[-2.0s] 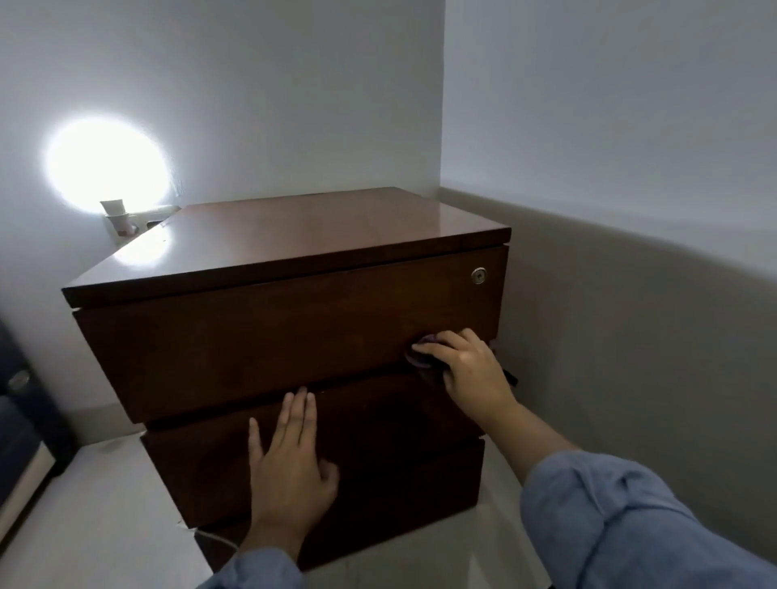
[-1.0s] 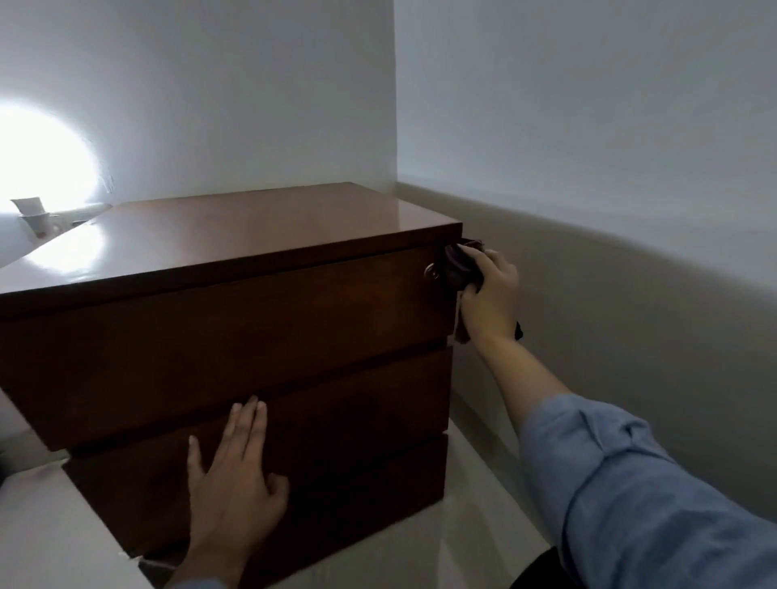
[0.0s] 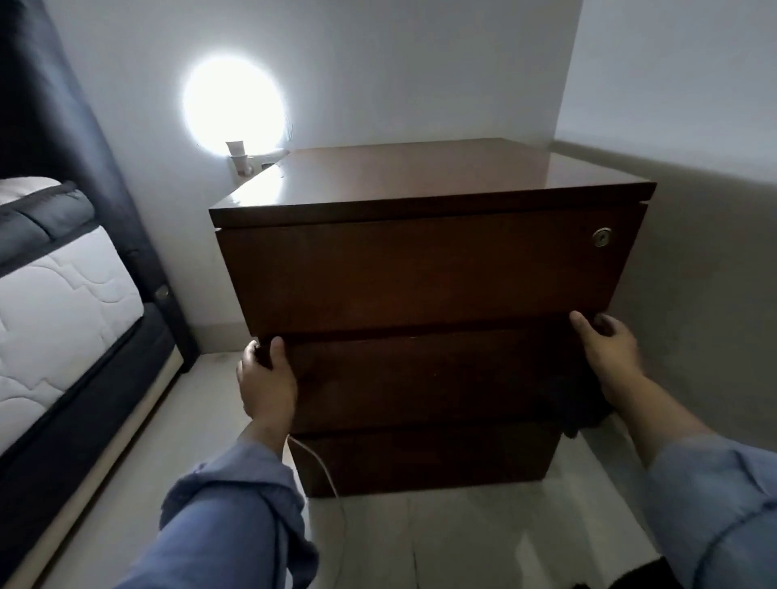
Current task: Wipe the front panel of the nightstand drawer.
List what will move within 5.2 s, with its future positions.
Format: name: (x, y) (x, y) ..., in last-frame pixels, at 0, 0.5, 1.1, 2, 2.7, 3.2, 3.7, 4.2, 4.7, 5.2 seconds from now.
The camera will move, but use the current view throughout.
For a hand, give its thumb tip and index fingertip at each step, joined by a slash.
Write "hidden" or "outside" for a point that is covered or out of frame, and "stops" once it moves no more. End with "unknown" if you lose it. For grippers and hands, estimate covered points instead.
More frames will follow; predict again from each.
dark grey and purple cloth: (577, 395) (593, 391) (594, 408) (570, 347) (557, 342) (557, 345) (621, 312) (431, 357) (328, 359) (286, 356)
brown wooden drawer without lock: (425, 379) (425, 378) (431, 403) (431, 400) (425, 407) (420, 401) (430, 401) (431, 401) (426, 398) (417, 386)
left hand: (272, 336)/(256, 340) (273, 330)/(258, 342) (262, 341)/(252, 363) (283, 357)/(247, 360) (247, 352)/(247, 362) (243, 354)/(247, 365) (248, 355)/(245, 362) (249, 352)/(255, 362) (219, 361)/(262, 360) (221, 370)/(267, 374)
right hand: (573, 310)/(598, 312) (574, 309)/(591, 315) (584, 315)/(603, 334) (558, 360)/(586, 315) (517, 375)/(505, 328) (555, 354)/(548, 329) (616, 320)/(631, 284) (437, 368)/(430, 334) (340, 381)/(301, 356) (313, 405)/(274, 384)

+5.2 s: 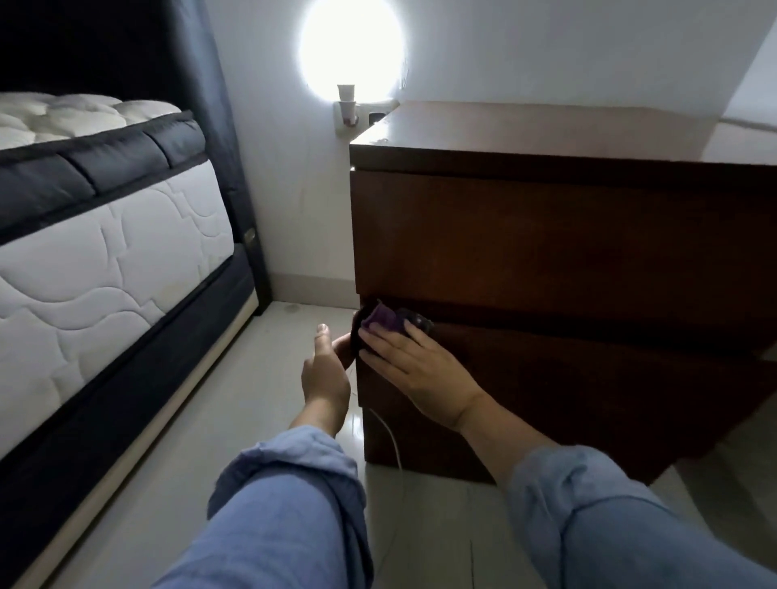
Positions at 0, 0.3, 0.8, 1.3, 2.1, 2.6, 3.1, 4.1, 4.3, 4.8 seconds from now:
dark grey and purple cloth: (384, 322) (372, 349) (423, 313) (430, 399) (526, 428) (557, 390) (588, 352) (681, 404) (705, 410) (702, 422)
left hand: (323, 324)/(363, 336) (335, 330)/(367, 345) (340, 340)/(366, 349) (344, 340)/(368, 355) (382, 351)/(365, 317) (453, 345)/(463, 312) (501, 352)/(512, 319) (562, 371)/(577, 328) (560, 371)/(577, 326) (569, 368)/(584, 324)
right hand: (404, 378)/(369, 348) (405, 397)/(369, 372) (440, 351)/(408, 337) (471, 438)/(440, 426) (529, 445)/(550, 408) unknown

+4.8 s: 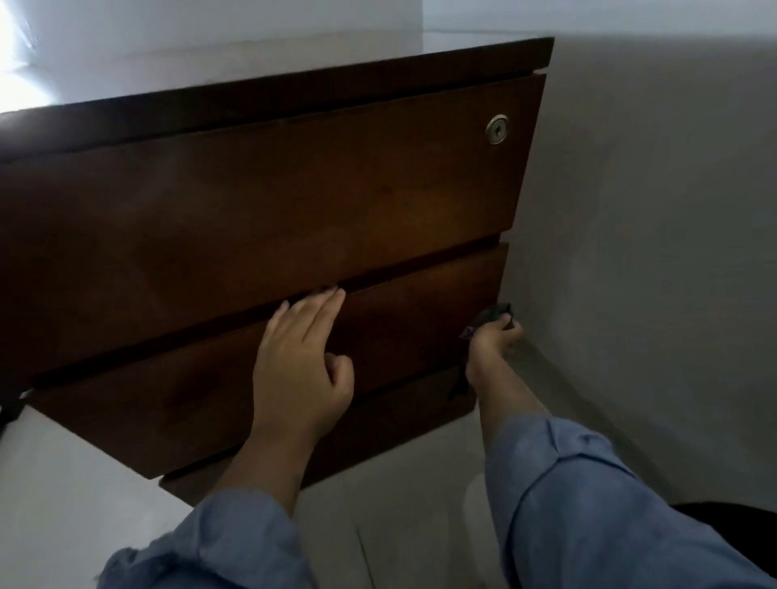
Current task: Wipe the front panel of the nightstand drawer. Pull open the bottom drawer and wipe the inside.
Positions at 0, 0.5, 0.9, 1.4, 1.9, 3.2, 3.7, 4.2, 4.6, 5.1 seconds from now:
dark grey and purple cloth: (488, 322) (372, 426) (459, 440) (483, 400) (472, 396) (472, 350) (461, 380) (379, 430) (323, 459) (182, 542)
brown wooden drawer without lock: (352, 431) (352, 431) (352, 431) (348, 438) (341, 441) (357, 464) (355, 467) (346, 474) (354, 468) (362, 462)
left hand: (334, 349)/(337, 290) (334, 369)/(336, 300) (263, 486)/(256, 460) (184, 470)/(182, 475) (171, 473)/(161, 486) (285, 506)/(231, 468) (296, 511)/(237, 466) (257, 508)/(209, 471) (134, 529)/(183, 512) (123, 541)/(187, 513)
right hand: (510, 319)/(509, 326) (372, 395)/(369, 398) (426, 378)/(436, 398) (453, 354)/(458, 349) (452, 356)/(466, 353) (483, 359)/(480, 337) (471, 409)/(464, 360) (399, 464)/(378, 399) (332, 489)/(321, 426) (226, 562)/(161, 535)

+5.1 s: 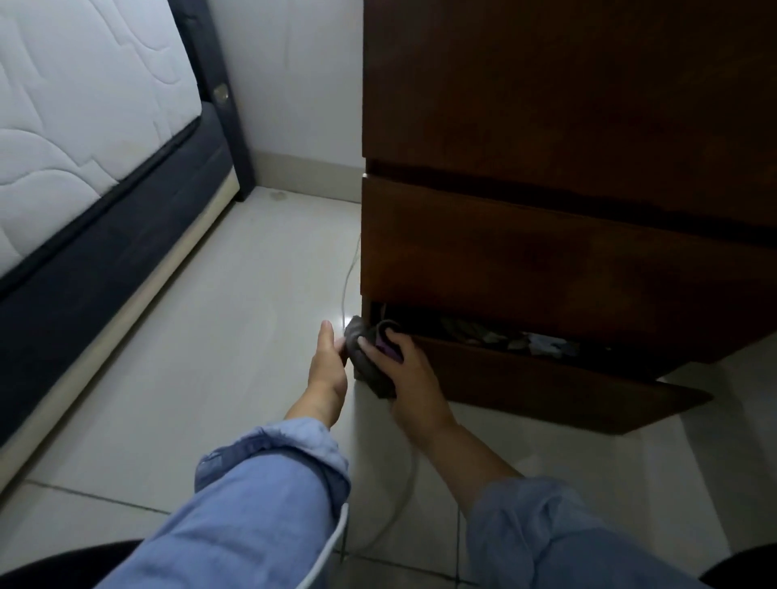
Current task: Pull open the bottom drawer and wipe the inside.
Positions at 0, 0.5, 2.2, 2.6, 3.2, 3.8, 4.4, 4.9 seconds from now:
dark grey and purple cloth: (370, 352) (527, 421) (595, 362) (543, 403) (526, 392) (477, 384) (447, 383) (416, 380)
brown wooden drawer without lock: (522, 386) (497, 382) (506, 354) stops
left hand: (329, 325)/(365, 335) (440, 402)/(447, 383) (451, 394)/(483, 355) (447, 394)/(475, 354) (429, 397)/(459, 355) (395, 390)/(420, 343) (395, 390)/(422, 341) (358, 395)/(383, 327)
right hand: (391, 387)/(361, 337) (533, 431)/(535, 412) (614, 371)/(629, 378) (563, 398)/(560, 394) (547, 396)/(538, 390) (516, 392)/(502, 408) (453, 377)/(451, 381) (423, 372)/(436, 367)

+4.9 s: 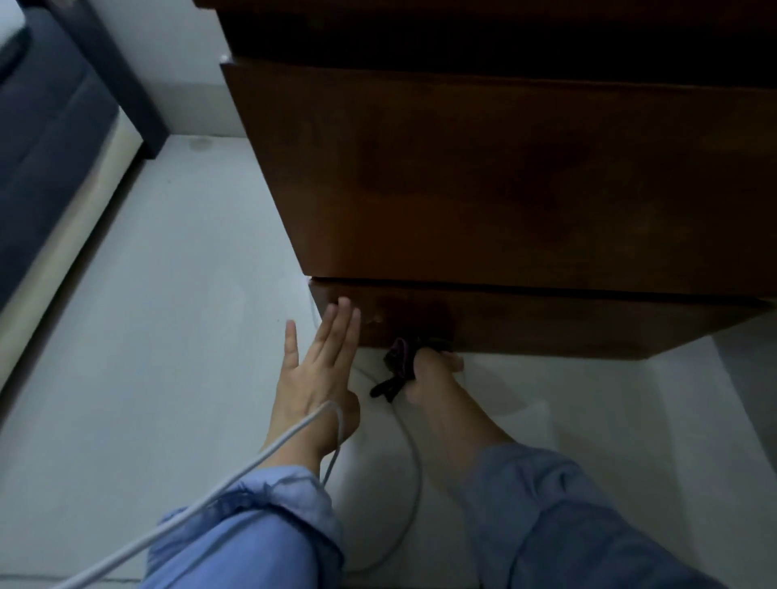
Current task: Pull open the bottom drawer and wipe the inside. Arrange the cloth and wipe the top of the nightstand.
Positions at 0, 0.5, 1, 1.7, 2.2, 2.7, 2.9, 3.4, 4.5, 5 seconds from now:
dark grey and purple cloth: (406, 359) (390, 322) (357, 309) (427, 402) (498, 416) hidden hidden hidden hidden hidden
left hand: (332, 396)/(350, 307) (307, 334)/(309, 290) (281, 312)/(312, 290) (355, 402)/(349, 386) (476, 365)/(450, 357) unknown
right hand: (412, 350)/(429, 339) (393, 337)/(364, 313) (372, 333)/(329, 316) (442, 409)/(429, 361) (529, 417)/(515, 329) unknown

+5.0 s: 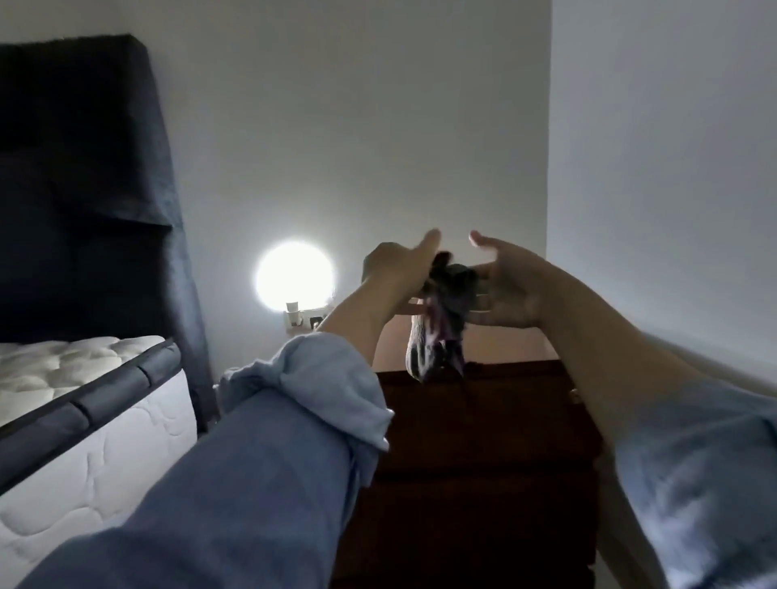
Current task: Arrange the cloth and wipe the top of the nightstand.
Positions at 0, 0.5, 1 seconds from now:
dark grey and purple cloth: (442, 313) (540, 312) (535, 281)
left hand: (437, 233)/(437, 270) (497, 326)/(509, 299) (491, 275)/(493, 266)
right hand: (464, 237)/(445, 280) (544, 270)/(518, 268) (578, 255)/(561, 252)

